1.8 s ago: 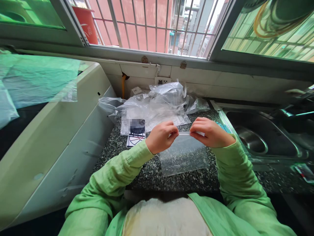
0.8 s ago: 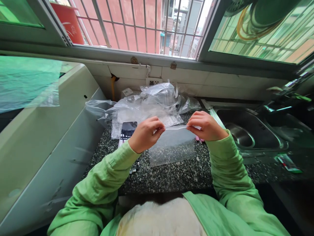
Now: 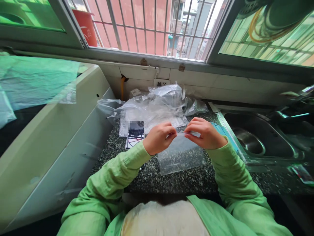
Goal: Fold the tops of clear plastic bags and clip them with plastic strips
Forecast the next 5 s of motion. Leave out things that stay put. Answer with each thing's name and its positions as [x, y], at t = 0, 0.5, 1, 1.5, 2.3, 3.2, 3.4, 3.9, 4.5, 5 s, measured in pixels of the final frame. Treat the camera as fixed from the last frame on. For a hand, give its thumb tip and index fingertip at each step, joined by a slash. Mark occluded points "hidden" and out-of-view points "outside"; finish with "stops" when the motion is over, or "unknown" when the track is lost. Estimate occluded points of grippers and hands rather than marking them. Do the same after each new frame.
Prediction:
clear plastic zip bag: [181, 153] [184, 154] [188, 149] [188, 151] [186, 153] [184, 151] [183, 152] [182, 150] [180, 150] [180, 153]
right hand: [186, 134]/[186, 135] [186, 132]/[189, 135] [193, 130]/[195, 133] [194, 131]/[195, 133] [190, 133]/[192, 137] [191, 135]/[191, 135] [190, 133]/[191, 137] [192, 132]/[194, 134] [188, 134]/[189, 135] [184, 135]/[188, 139]

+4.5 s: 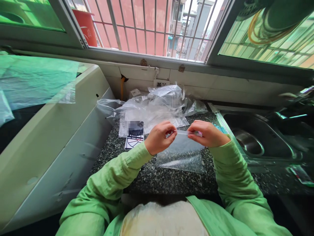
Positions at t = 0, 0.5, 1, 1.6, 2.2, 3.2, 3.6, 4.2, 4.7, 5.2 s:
clear plastic zip bag: [180, 151] [180, 153] [183, 150] [185, 157] [186, 149] [186, 141] [186, 137] [187, 133] [188, 131] [191, 128]
left hand: [176, 133]/[176, 135] [178, 135]/[178, 137] [178, 136]/[177, 139] [177, 142]/[175, 146] [174, 140]/[173, 145] [170, 137]/[168, 143] [169, 136]/[165, 142] [170, 137]/[166, 140] [169, 138]/[167, 141] [172, 140]/[169, 144]
right hand: [188, 135]/[189, 135] [184, 136]/[188, 140] [191, 131]/[196, 135] [181, 137]/[187, 138] [188, 125]/[195, 129] [198, 117]/[199, 121] [203, 114]/[203, 117] [207, 111]/[206, 114] [210, 109]/[209, 112] [215, 106]/[213, 109]

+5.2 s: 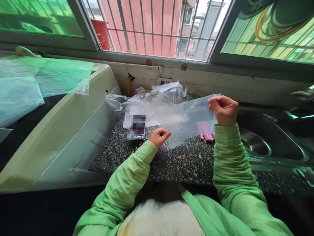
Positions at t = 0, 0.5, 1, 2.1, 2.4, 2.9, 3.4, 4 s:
clear plastic zip bag: [187, 121] [189, 119] [186, 117] [185, 167] [184, 167] [184, 167] [185, 167] [177, 153]
left hand: [170, 132]/[167, 136] [168, 132]/[166, 136] [162, 115]/[160, 115] [167, 157]/[163, 160] [167, 157]/[163, 160] [166, 156]/[164, 148] [165, 152]/[164, 154] [159, 144]/[158, 145]
right hand: [210, 98]/[209, 102] [214, 96]/[213, 101] [213, 98]/[211, 102] [206, 160]/[207, 162] [204, 161]/[207, 162] [203, 161]/[206, 160] [204, 162]/[205, 156] [191, 143]/[188, 134]

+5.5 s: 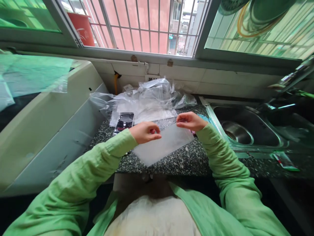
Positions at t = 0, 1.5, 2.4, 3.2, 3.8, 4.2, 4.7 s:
clear plastic zip bag: [163, 142] [156, 153] [154, 150] [153, 151] [153, 152] stops
left hand: [160, 137]/[158, 136] [158, 124]/[155, 128] [155, 122]/[152, 125] [157, 123]/[154, 127] stops
right hand: [176, 126]/[178, 125] [170, 130]/[172, 131] [170, 128]/[173, 130] [169, 132]/[174, 132] [167, 132]/[170, 133] [167, 133]/[173, 134] [168, 134]/[174, 134]

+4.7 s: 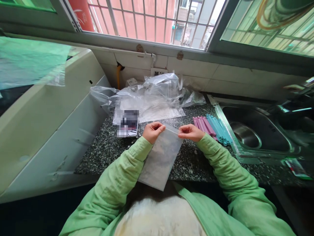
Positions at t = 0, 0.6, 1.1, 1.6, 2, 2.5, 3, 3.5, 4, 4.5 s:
clear plastic zip bag: [161, 157] [161, 158] [161, 159] [160, 160] [161, 161] [163, 160] [162, 161] [164, 158] [163, 160] [167, 155]
left hand: [168, 127]/[164, 130] [169, 127]/[164, 131] [169, 129]/[165, 132] [170, 129]/[165, 132] [170, 130]/[166, 133] [170, 128]/[165, 132] [170, 130]/[166, 133] [171, 131]/[168, 134] [171, 133]/[169, 136] [174, 133]/[169, 137]
right hand: [178, 136]/[183, 136] [176, 136]/[181, 137] [176, 137]/[180, 138] [174, 137]/[177, 138] [175, 138]/[180, 138] [173, 136]/[177, 137] [172, 134]/[176, 136] [175, 133]/[178, 135] [173, 133]/[177, 135] [178, 129]/[181, 132]

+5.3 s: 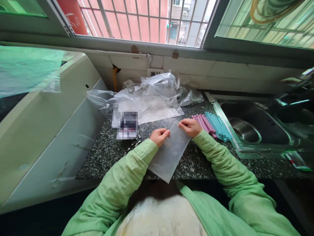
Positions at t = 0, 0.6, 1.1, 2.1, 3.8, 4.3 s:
clear plastic zip bag: [170, 151] [173, 147] [174, 146] [176, 140] [178, 144] [177, 147]
left hand: [172, 131]/[169, 137] [172, 134]/[169, 140] [172, 133]/[169, 141] [171, 131]/[166, 140] [175, 152]/[166, 151] [178, 148]/[166, 149]
right hand: [179, 124]/[181, 129] [183, 121]/[184, 125] [185, 121]/[185, 125] stops

